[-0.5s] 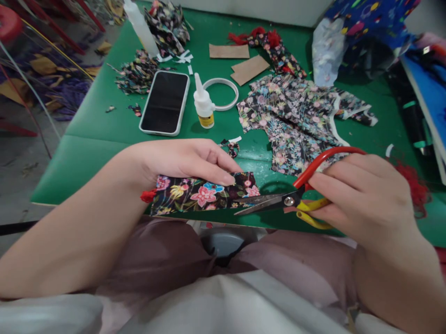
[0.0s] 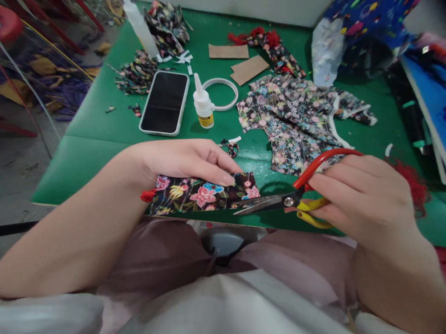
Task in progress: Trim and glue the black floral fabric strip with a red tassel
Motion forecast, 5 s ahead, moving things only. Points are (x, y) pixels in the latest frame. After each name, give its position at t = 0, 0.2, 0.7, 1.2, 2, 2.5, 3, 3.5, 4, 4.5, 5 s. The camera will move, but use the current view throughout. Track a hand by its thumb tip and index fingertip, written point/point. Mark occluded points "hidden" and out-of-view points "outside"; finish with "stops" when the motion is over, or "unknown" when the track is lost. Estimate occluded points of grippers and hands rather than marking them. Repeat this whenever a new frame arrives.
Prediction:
scissors with red and yellow handles: (296, 199) (295, 201) (312, 191) (293, 194) (289, 197) (288, 199) (297, 193) (293, 194) (291, 194) (290, 195) (288, 197)
left hand: (234, 186)/(249, 193) (234, 188)/(250, 194) (229, 180)/(244, 186) (232, 181)/(245, 187) (234, 183)/(250, 189) (235, 185)/(252, 191) (231, 181)/(244, 186) stops
right hand: (302, 193)/(309, 188) (302, 193)/(309, 191) (294, 202)/(313, 182) (291, 198)/(305, 184) (287, 201)/(302, 186) (285, 202)/(298, 187) (288, 206)/(307, 181) (287, 202)/(307, 185) (287, 203)/(305, 185) (288, 197)/(302, 185) (288, 197)/(300, 186)

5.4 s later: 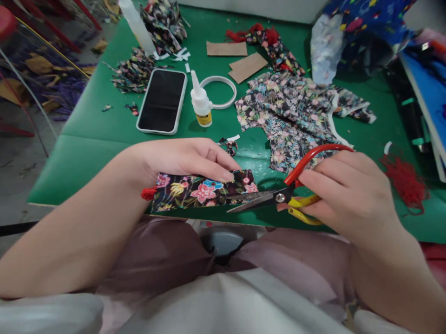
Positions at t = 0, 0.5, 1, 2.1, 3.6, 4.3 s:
black floral fabric strip with red tassel: (203, 190) (203, 191) (210, 191) (208, 176) (224, 159) (228, 151)
scissors with red and yellow handles: (287, 196) (287, 197) (294, 193) (267, 172) (343, 181) (363, 178)
left hand: (232, 184)/(244, 186) (233, 187)/(245, 188) (238, 178)/(245, 180) (260, 148)/(254, 158) (227, 174)/(228, 143) (239, 164)/(241, 156)
right hand: (286, 195)/(299, 185) (282, 198)/(297, 186) (281, 194)/(303, 189) (258, 178)/(274, 165) (328, 175)/(330, 175) (256, 142)/(252, 143)

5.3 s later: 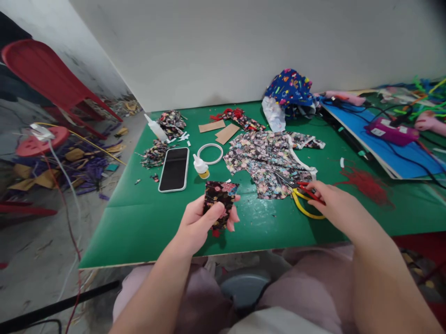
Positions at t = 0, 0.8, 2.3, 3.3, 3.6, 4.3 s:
black floral fabric strip with red tassel: (220, 204) (228, 205) (232, 214) stops
scissors with red and yellow handles: (302, 193) (291, 197) (274, 199) (273, 198) (277, 197) (273, 198)
left hand: (228, 200)/(235, 199) (235, 205)/(240, 209) (245, 207)/(243, 212) (244, 205)/(242, 208) (242, 204)/(240, 206) (245, 205)/(241, 210)
right hand: (309, 200)/(306, 192) (279, 209)/(293, 193) (274, 205)/(282, 195) (272, 207)/(282, 195) (277, 203)/(285, 194) (269, 209)/(282, 194)

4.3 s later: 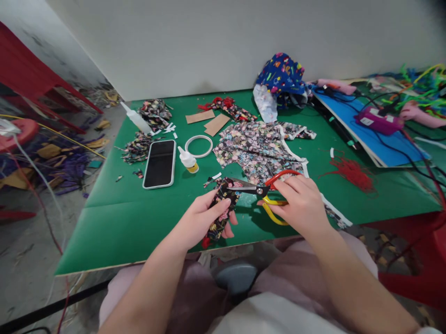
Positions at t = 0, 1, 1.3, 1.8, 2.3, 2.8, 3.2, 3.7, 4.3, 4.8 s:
right hand: (260, 202)/(273, 187) (258, 203)/(272, 192) (259, 202)/(273, 193) (261, 199)/(273, 194) (261, 199)/(273, 195) (266, 195)/(275, 197) (260, 201)/(270, 189) (258, 205)/(268, 189) (260, 197)/(271, 188) (258, 199)/(269, 188)

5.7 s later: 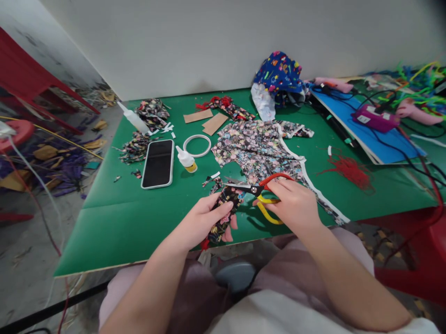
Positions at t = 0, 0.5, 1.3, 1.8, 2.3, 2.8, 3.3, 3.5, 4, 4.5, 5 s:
black floral fabric strip with red tassel: (222, 213) (223, 212) (218, 203) (223, 198) (224, 198) (224, 198) (222, 197) (222, 197) (223, 198) (209, 206) (216, 219)
scissors with red and yellow handles: (259, 190) (265, 188) (267, 196) (264, 200) (263, 198) (263, 198) (263, 197) (263, 197) (262, 197) (273, 198) (256, 205)
left hand: (237, 204)/(233, 210) (236, 204)/(231, 211) (228, 207)/(230, 216) (218, 205)/(232, 188) (218, 204)/(230, 187) (218, 203)/(229, 188) (217, 202)/(228, 185) (217, 202)/(229, 186) (217, 203)/(229, 187) (215, 204)/(225, 204) (219, 215)/(222, 194)
right hand: (258, 197)/(265, 188) (260, 194)/(270, 191) (265, 197)/(269, 189) (262, 199)/(267, 194) (258, 201)/(269, 196) (259, 200)/(270, 198) (252, 208)/(268, 194) (255, 205)/(268, 194) (256, 204)/(267, 198) (257, 224)/(268, 195) (241, 220)/(263, 211)

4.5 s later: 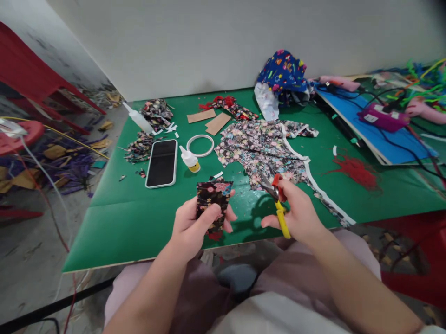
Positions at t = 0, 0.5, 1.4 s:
black floral fabric strip with red tassel: (213, 206) (219, 219) (218, 222)
scissors with red and yellow handles: (277, 199) (259, 206) (263, 204)
left hand: (219, 204)/(228, 204) (222, 215)/(225, 194) (217, 215)/(227, 185)
right hand: (261, 225)/(272, 195) (244, 220)/(266, 211) (245, 220)/(264, 210)

